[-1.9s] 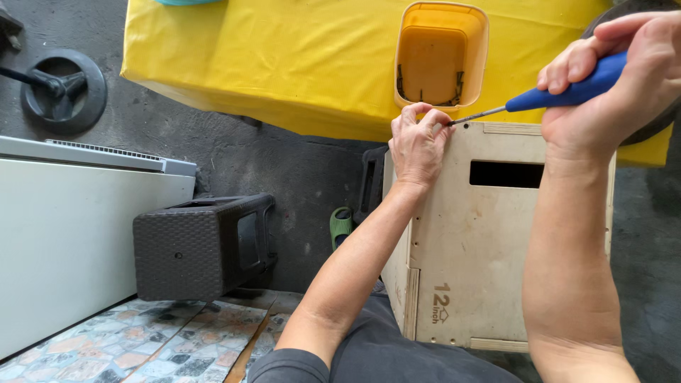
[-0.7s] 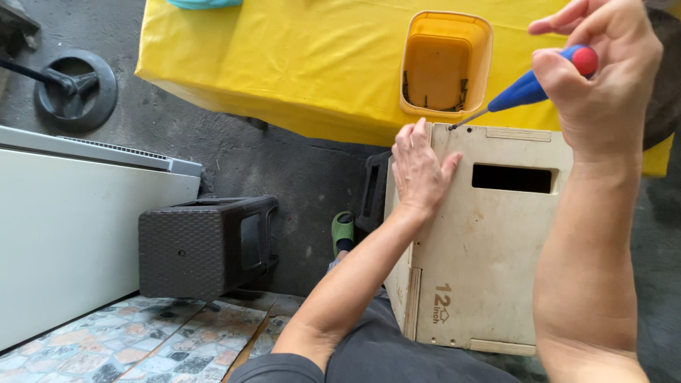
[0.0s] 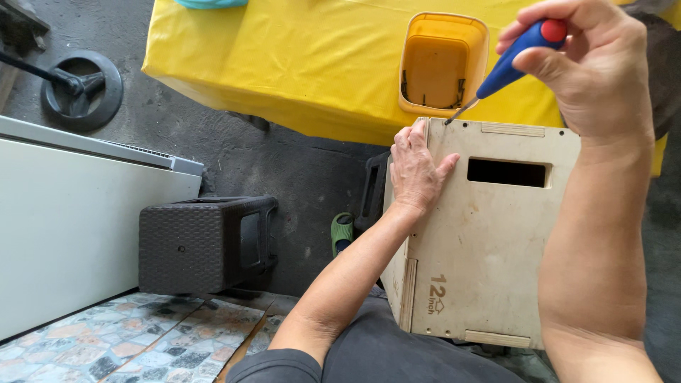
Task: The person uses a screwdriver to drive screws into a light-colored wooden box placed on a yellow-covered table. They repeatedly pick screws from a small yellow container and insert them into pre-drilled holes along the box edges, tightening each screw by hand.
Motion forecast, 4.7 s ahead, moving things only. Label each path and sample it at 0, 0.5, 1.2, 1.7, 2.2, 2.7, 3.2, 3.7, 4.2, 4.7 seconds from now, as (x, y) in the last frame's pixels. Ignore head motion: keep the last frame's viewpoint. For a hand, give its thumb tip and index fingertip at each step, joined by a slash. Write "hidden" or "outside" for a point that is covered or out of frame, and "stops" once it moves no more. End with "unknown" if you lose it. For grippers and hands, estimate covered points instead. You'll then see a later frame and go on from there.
blue screwdriver with red cap: (501, 73) (499, 76) (489, 76) (497, 88) (497, 77) (495, 69) (500, 74) (501, 73) (493, 72) (492, 73)
right hand: (520, 56)/(527, 25) (530, 27)/(506, 22) (479, 61)/(510, 22) (509, 59)/(505, 44) (538, 35)/(505, 34) outside/(530, 15) (521, 34)/(493, 4) outside/(547, 3) (510, 22)/(477, 19) outside/(537, 16)

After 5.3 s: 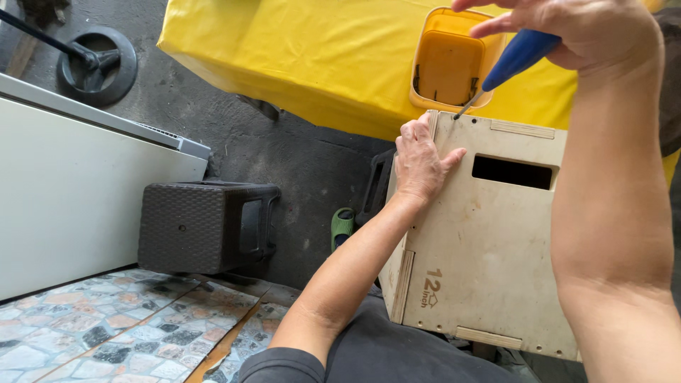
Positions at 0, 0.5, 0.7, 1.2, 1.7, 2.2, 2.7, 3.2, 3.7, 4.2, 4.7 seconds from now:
right hand: (518, 25)/(503, 20) outside/(546, 14) outside/(559, 3) (516, 5)/(505, 11) (518, 10)/(497, 12) outside/(540, 17) (540, 30)/(504, 8) outside/(534, 21) (534, 11)/(499, 26) outside/(542, 5) (516, 9)/(500, 4)

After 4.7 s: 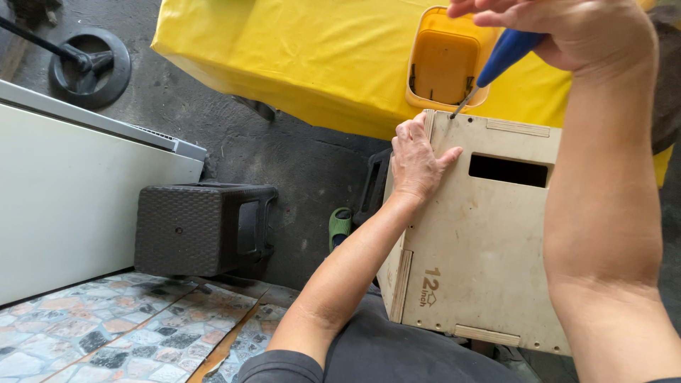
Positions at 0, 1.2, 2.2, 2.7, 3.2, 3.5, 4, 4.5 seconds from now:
right hand: (507, 12)/(492, 7) outside/(531, 20) outside/(528, 16) (528, 13)/(512, 15) outside/(533, 39) outside/(544, 12) (513, 33)/(489, 22) outside/(517, 20)

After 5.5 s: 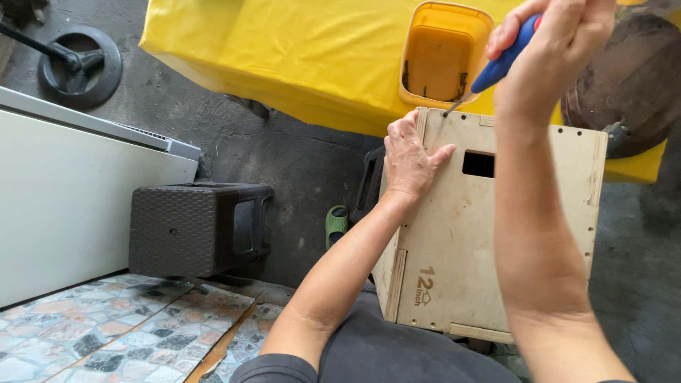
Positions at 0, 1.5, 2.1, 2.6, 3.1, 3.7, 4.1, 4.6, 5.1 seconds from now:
blue screwdriver with red cap: (492, 72) (484, 66) (494, 70) (477, 71) (487, 69) (477, 69) (477, 61) (486, 69) (479, 65)
right hand: outside (497, 31)/(453, 19) outside (505, 1)/(498, 28) outside (510, 7)/(485, 19) outside/(503, 14) (512, 9)/(496, 19) outside/(481, 20)

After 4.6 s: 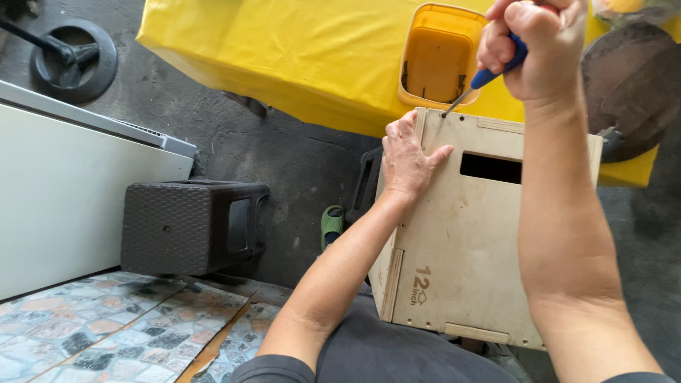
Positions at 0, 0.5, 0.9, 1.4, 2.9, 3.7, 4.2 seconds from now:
blue screwdriver with red cap: (486, 74) (479, 71) (482, 74) (486, 82) (469, 85) (570, 98) (585, 103)
left hand: (451, 151)/(414, 112) (449, 151)/(411, 114) (450, 150)/(411, 114) (451, 152)/(409, 118) (452, 153)/(410, 122) (429, 136)/(396, 124) (417, 90)/(418, 90)
right hand: (513, 16)/(498, 25) (496, 6)/(482, 26) outside/(495, 14) (509, 41)/(495, 51) (499, 7)/(502, 44) (653, 34)/(619, 74) (649, 56)/(622, 93)

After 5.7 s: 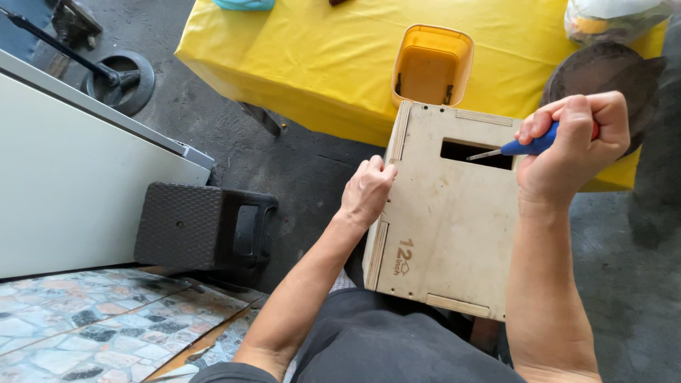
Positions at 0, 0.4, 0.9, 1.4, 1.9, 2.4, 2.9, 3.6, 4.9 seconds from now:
blue screwdriver with red cap: (526, 146) (482, 167) (457, 168) (444, 173) (446, 172) (424, 170) (423, 170) (420, 164) (415, 166)
small black screw: hidden (391, 183) (391, 187) (395, 183) (394, 191) (395, 209) stops
left hand: (385, 181)/(388, 178) (391, 180)/(391, 174) (396, 187)/(387, 185) (400, 184)/(393, 185) (399, 183)/(394, 182) (406, 199)/(383, 178) (406, 200)/(381, 180) (418, 211)/(380, 181) (419, 211)/(381, 182)
right hand: (575, 100)/(564, 128) (527, 113)/(519, 142) (501, 111)/(496, 143) (477, 116)/(473, 145) (481, 114)/(477, 144) (448, 134)/(417, 138) (416, 128)/(434, 129) (412, 157)/(414, 105) (391, 135)/(400, 124)

